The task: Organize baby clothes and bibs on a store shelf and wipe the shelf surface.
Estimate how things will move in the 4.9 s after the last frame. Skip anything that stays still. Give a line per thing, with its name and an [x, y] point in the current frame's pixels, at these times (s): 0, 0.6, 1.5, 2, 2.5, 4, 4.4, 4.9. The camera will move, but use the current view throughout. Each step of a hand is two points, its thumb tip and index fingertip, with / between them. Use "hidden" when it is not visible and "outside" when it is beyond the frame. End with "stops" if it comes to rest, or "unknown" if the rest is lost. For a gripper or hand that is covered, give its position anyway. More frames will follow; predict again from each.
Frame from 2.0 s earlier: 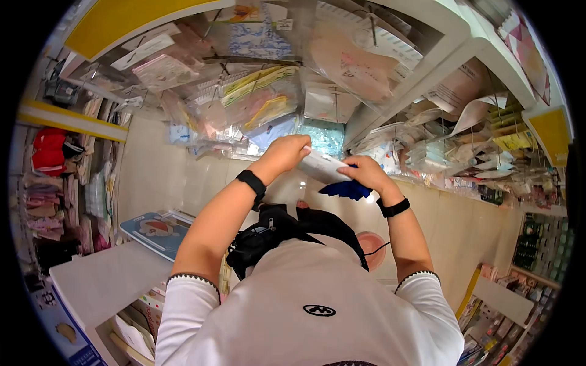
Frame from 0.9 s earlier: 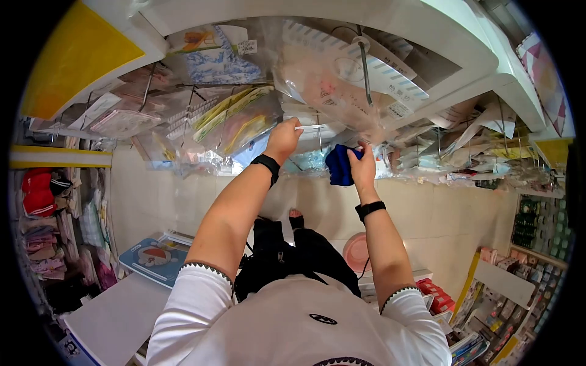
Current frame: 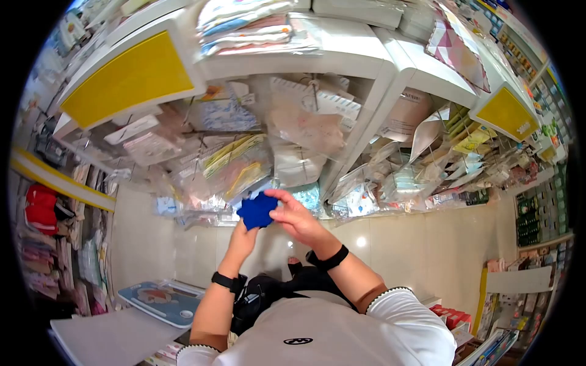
blue cleaning cloth: [257, 210] [225, 259] [254, 262] [226, 207] hidden [221, 157] [232, 156] [239, 161]
pink triangle-patterned cloth: [458, 48] [458, 48] [458, 48] [458, 43] hidden outside [466, 32] [481, 46]
left hand: [261, 227]/[256, 209] [205, 251]/[215, 248] [252, 242]/[255, 225] [210, 183]/[212, 179] unknown
right hand: [274, 212]/[267, 194] [250, 246]/[245, 229] [255, 280]/[253, 258] [481, 83]/[481, 67] unknown

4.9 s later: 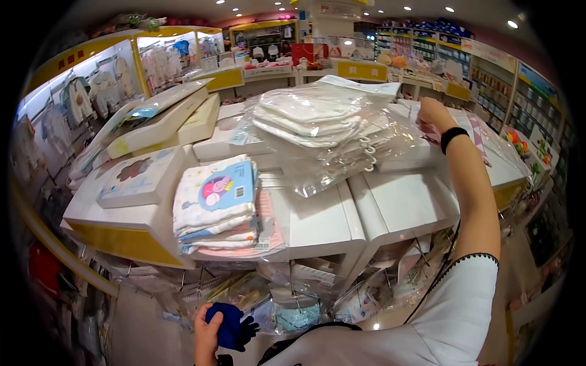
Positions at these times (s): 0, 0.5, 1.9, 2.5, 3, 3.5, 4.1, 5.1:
blue cleaning cloth: [231, 327] [214, 340] [286, 323] [449, 235] [398, 224] [385, 245] [388, 255] [427, 269]
pink triangle-patterned cloth: [462, 133] [424, 125] [433, 128] stops
stack of white bibs in clear bags: [320, 126] [320, 126] [320, 126] [320, 126] [318, 123] [320, 123] [324, 133] [333, 112]
left hand: [220, 312]/[218, 308] [205, 325]/[203, 322] [277, 338]/[283, 294] [296, 218]/[295, 205] [306, 172]/[316, 174] [300, 174]/[311, 168] [297, 155]/[315, 155] [317, 166]/[322, 156]
right hand: [419, 117]/[424, 111] [402, 100]/[407, 99] [287, 333]/[288, 300] [451, 191]/[447, 173] [373, 158]/[354, 107] [364, 184]/[341, 156] [376, 200]/[349, 167] [435, 235]/[435, 221]

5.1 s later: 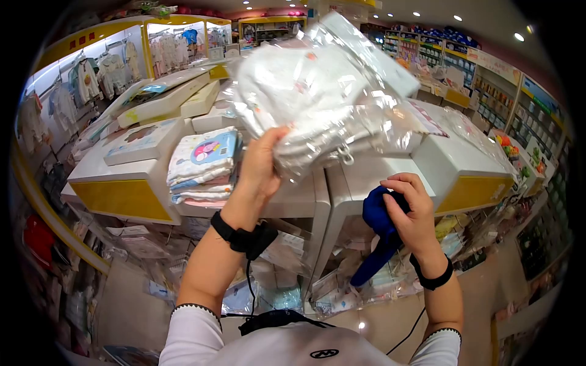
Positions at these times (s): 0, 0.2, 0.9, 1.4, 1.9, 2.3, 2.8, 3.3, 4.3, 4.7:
blue cleaning cloth: [382, 229] [404, 240] [414, 232] [301, 341] [265, 328] [230, 353] [265, 336] [277, 346] [285, 325] [289, 316]
stack of white bibs in clear bags: [311, 96] [299, 73] [97, 193] [86, 286] [156, 347] [213, 346] [236, 351] [175, 355] outside outside
left hand: [282, 128]/[290, 124] [237, 116]/[255, 104] [65, 279]/[67, 246] [85, 348]/[85, 334] outside outside/[201, 359] outside/[222, 359] outside outside outside
right hand: [389, 197]/[387, 182] [409, 204]/[406, 197] [438, 182]/[423, 182] [312, 322]/[305, 303] [268, 310]/[262, 291] outside/[201, 352] [242, 344]/[233, 327] [274, 337]/[266, 338] [237, 357]/[224, 352] [294, 305]/[284, 300]

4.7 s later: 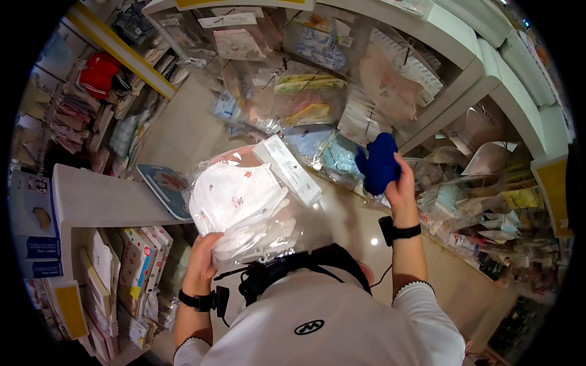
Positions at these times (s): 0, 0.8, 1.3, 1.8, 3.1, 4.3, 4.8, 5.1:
blue cleaning cloth: [379, 164] [340, 199] [263, 175] [324, 215] [458, 48] [498, 84] [478, 54] [477, 54]
stack of white bibs in clear bags: [247, 201] [263, 179] [237, 157] [220, 144] [196, 131] [219, 112] [225, 115] [227, 116]
left hand: [221, 235]/[228, 226] [232, 202]/[241, 196] [213, 174]/[224, 172] [200, 175]/[207, 169] [182, 154]/[188, 153] [201, 144]/[203, 136] [206, 142]/[214, 141] [208, 145]/[216, 143]
right hand: [392, 154]/[383, 143] [342, 193]/[341, 183] [270, 191]/[261, 177] [332, 207]/[333, 195] [442, 8]/[440, 8] [501, 66]/[497, 56] [462, 26]/[463, 22] [462, 31]/[460, 25]

